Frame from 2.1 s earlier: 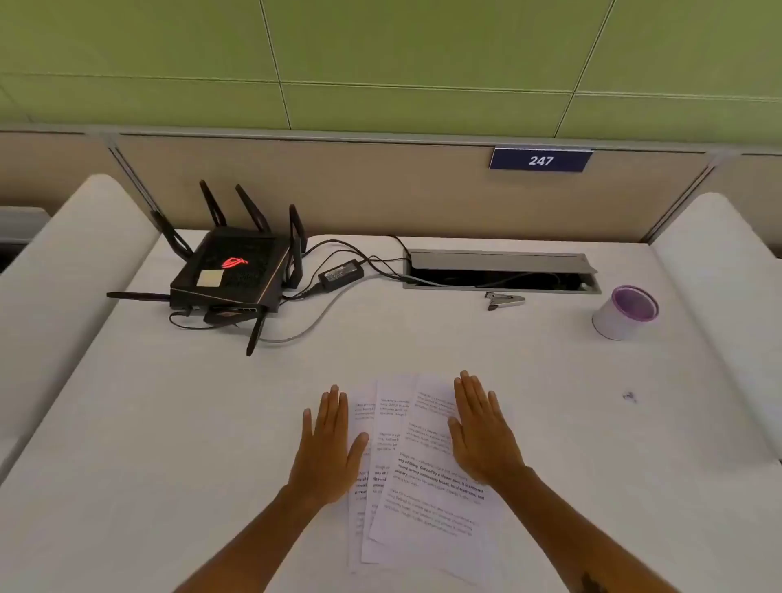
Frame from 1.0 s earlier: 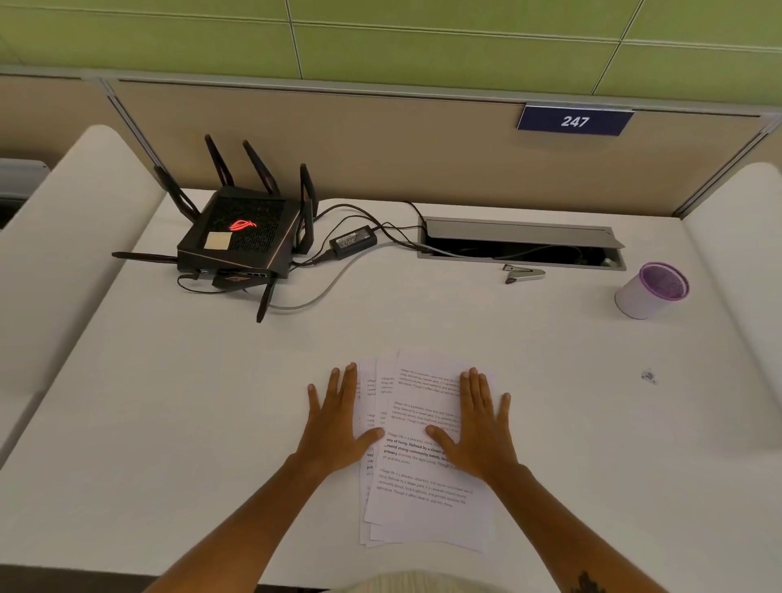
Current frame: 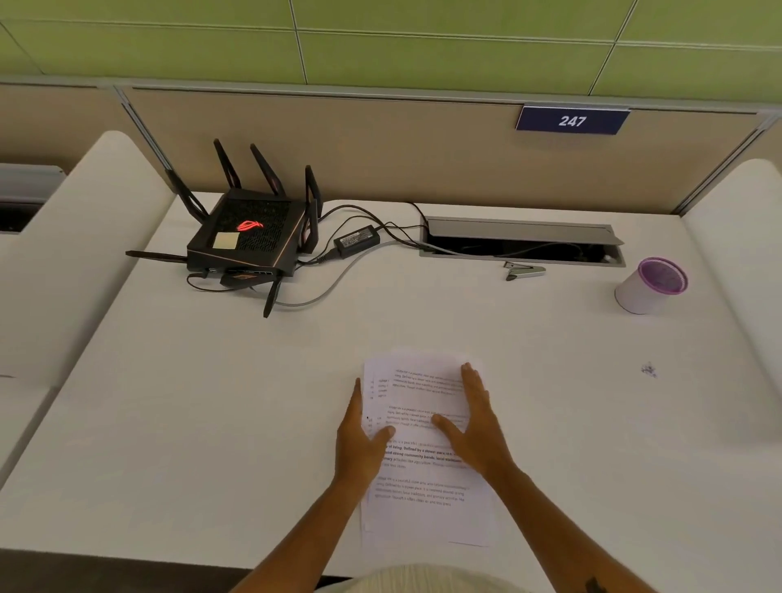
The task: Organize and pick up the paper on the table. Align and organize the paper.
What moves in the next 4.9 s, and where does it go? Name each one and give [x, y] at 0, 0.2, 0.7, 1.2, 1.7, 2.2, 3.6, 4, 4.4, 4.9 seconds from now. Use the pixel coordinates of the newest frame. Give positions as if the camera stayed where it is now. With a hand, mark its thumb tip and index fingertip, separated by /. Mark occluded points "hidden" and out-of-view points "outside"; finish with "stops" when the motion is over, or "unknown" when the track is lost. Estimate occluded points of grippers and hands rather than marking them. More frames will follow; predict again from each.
stack of printed white paper sheets: [424, 446] [423, 433] [436, 412] [450, 367] [457, 375] [408, 351] [438, 368] [438, 381] [413, 363] [433, 365]
left hand: [392, 427]/[363, 379] [388, 416]/[371, 382] [401, 384]/[392, 368] [419, 369]/[391, 342] [425, 373]/[402, 347] [380, 356]/[375, 344] [382, 376]/[374, 363] [375, 377]/[371, 370] [350, 373]/[343, 359] [381, 398]/[365, 379]
right hand: [436, 413]/[470, 368] [465, 406]/[500, 382] [468, 386]/[473, 373] [475, 378]/[493, 353] [477, 388]/[486, 369] [490, 396]/[478, 383] [498, 386]/[503, 373] [494, 390]/[498, 381] [516, 376]/[498, 369] [475, 375]/[478, 359]

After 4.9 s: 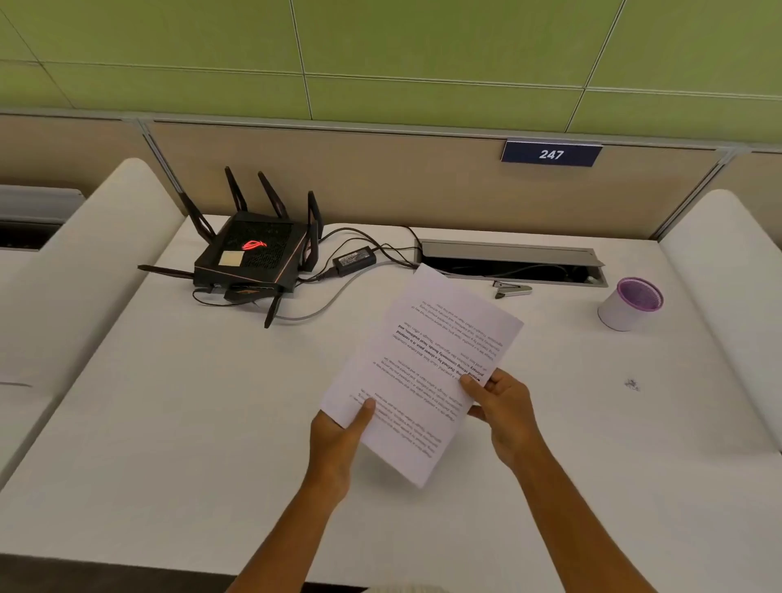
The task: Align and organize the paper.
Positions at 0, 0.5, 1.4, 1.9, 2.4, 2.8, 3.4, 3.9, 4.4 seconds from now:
stack of printed white paper sheets: [423, 370] [430, 354] [430, 378] [393, 354] [419, 388] [421, 380] [427, 392] [431, 410] [438, 444]
left hand: [373, 401]/[358, 384] [393, 343]/[380, 324] [390, 373]/[390, 368] [358, 372]/[349, 351] [343, 387]/[330, 367] [360, 384]/[353, 373] [364, 400]/[359, 388] [354, 428]/[346, 404] [407, 388]/[408, 377]
right hand: [462, 380]/[465, 366] [480, 359]/[474, 343] [471, 390]/[468, 376] [468, 396]/[461, 382] [489, 383]/[485, 376] [493, 393]/[492, 384] [494, 405]/[492, 396] [489, 366]/[485, 365] [462, 377]/[460, 375]

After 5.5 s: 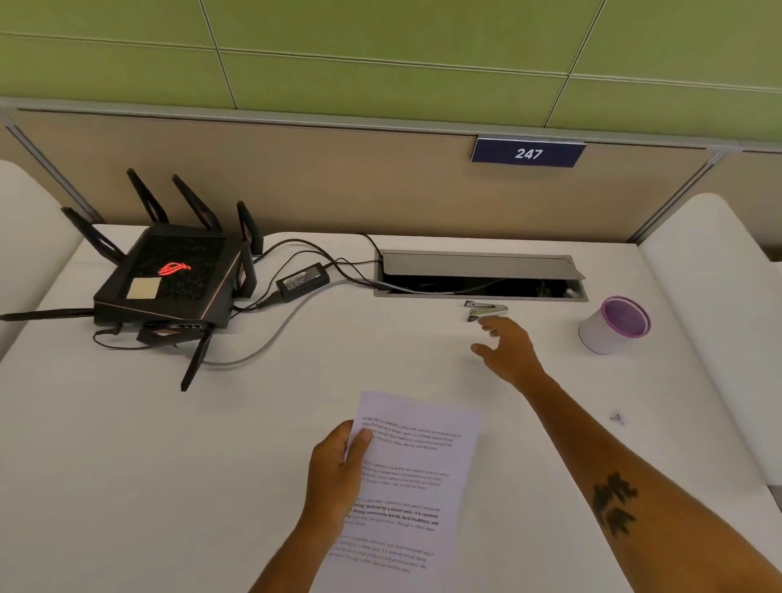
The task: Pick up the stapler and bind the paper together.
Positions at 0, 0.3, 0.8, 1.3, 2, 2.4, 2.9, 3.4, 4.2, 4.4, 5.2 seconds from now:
stack of printed white paper sheets: [401, 499] [407, 480] [407, 473] [399, 501] [397, 570] outside outside outside [386, 576] [386, 579] [377, 568]
small silver and black stapler: [485, 311] [485, 311] [473, 307] [437, 352] [400, 443] [394, 464] [390, 471] [385, 473] [395, 455] [398, 452] [394, 504]
left hand: [363, 426]/[373, 434] [368, 420]/[380, 422] [365, 420]/[377, 417] [360, 441]/[374, 442] [372, 479]/[378, 486] [372, 492]/[379, 498] [381, 501]/[380, 499] [402, 486]/[390, 481] [377, 486]/[376, 488] [375, 485]/[370, 487] [359, 481]/[345, 446]
right hand: [472, 349]/[480, 326] [473, 327]/[477, 293] [467, 316]/[467, 299] [423, 369]/[413, 346] [392, 477]/[371, 439] [390, 496]/[372, 462] [389, 500]/[378, 472] [402, 470]/[391, 468] [396, 485]/[375, 457] [390, 480]/[372, 444] [364, 517]/[371, 480]

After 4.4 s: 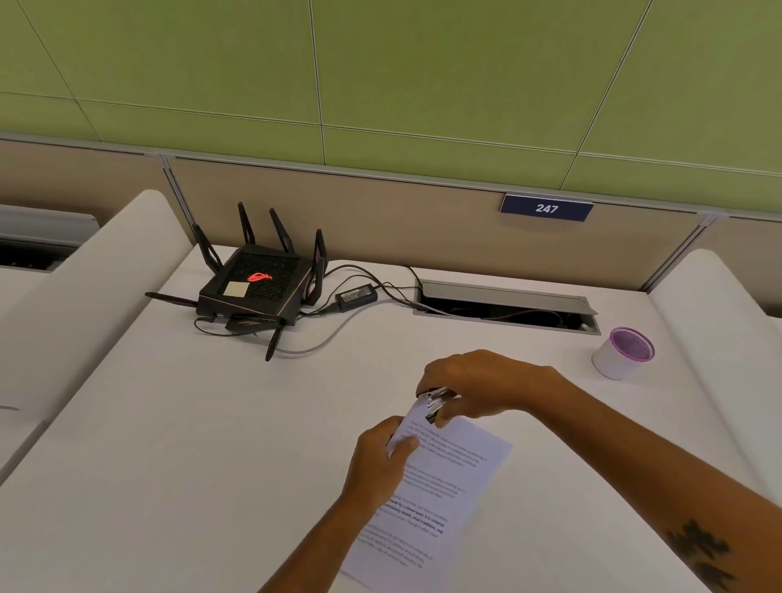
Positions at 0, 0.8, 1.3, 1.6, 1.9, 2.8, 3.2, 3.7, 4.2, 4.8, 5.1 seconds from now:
stack of printed white paper sheets: [423, 504] [421, 477] [438, 377] [439, 406] [438, 427] [421, 461] [408, 450] [415, 426] [412, 382] [398, 369] [393, 369]
small silver and black stapler: [439, 402] [436, 431] [453, 415] [496, 398] [502, 411] [510, 416] [504, 451] [498, 436] [475, 392] [452, 377] [446, 375]
left hand: [418, 432]/[413, 433] [410, 414]/[401, 388] [437, 439]/[427, 379] [454, 437]/[421, 367] [470, 458]/[415, 372] [387, 444]/[388, 400] [375, 432]/[384, 395] [379, 402]/[378, 376] [383, 367]/[375, 342] [374, 357]/[364, 339] [373, 357]/[355, 335]
right hand: [432, 419]/[418, 396] [414, 435]/[421, 408] [430, 404]/[428, 397] [459, 388]/[452, 403] [463, 387]/[470, 401] [470, 404]/[471, 395] [472, 443]/[475, 433] [468, 431]/[469, 429] [454, 386]/[455, 387] [434, 370]/[440, 370] [428, 366]/[437, 368]

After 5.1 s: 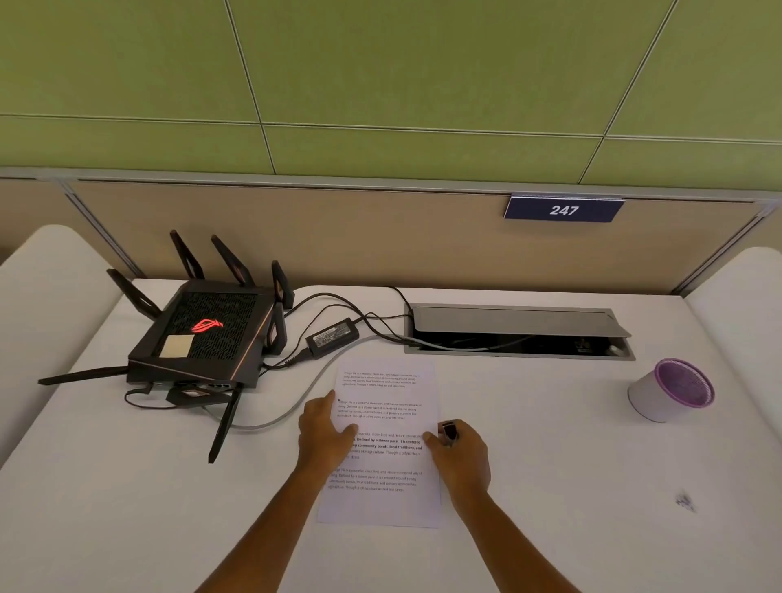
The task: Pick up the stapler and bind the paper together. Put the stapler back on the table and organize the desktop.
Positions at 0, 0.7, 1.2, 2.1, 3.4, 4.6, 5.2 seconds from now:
small silver and black stapler: [450, 433] [503, 419] [521, 379] [515, 369] stops
left hand: [357, 422]/[332, 391] [357, 470]/[336, 437] [388, 547]/[365, 509] [383, 536]/[352, 488] [578, 554]/[545, 490] [578, 550]/[550, 491] [577, 548]/[550, 491]
right hand: [427, 432]/[438, 435] [491, 426]/[502, 402] [523, 388]/[518, 369] [513, 393]/[527, 359] [694, 516]/[709, 477] [690, 511]/[679, 511] [711, 535]/[686, 517]

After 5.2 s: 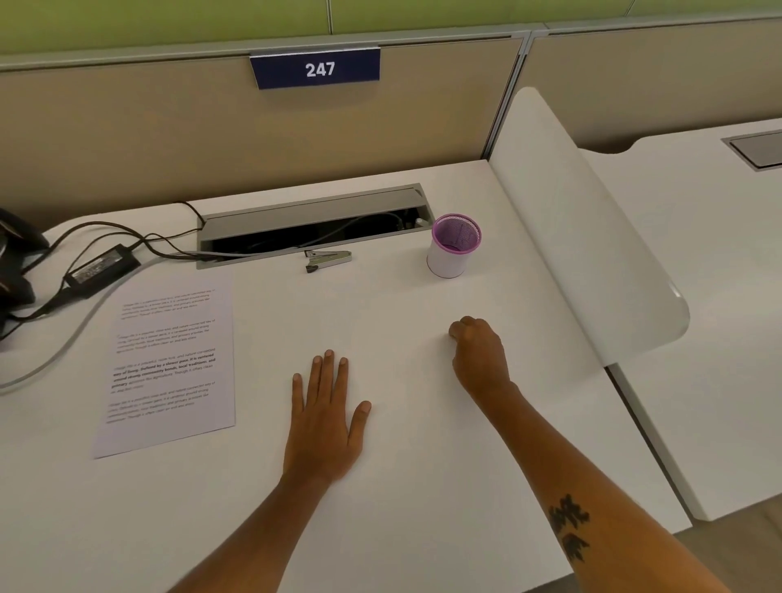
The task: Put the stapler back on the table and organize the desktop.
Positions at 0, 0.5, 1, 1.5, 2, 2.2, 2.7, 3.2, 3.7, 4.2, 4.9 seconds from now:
small clump of scraps: hidden hidden [483, 256] [457, 232] [455, 238] hidden hidden hidden hidden hidden hidden
right hand: [480, 358]/[464, 350] [478, 348]/[463, 333] [484, 260]/[485, 249] [461, 222]/[464, 218] [464, 225]/[464, 222] [464, 227]/[464, 222] [475, 283]/[478, 278] [466, 359]/[465, 324] [449, 362]/[477, 326] [455, 357]/[474, 328] [457, 338]/[465, 330]

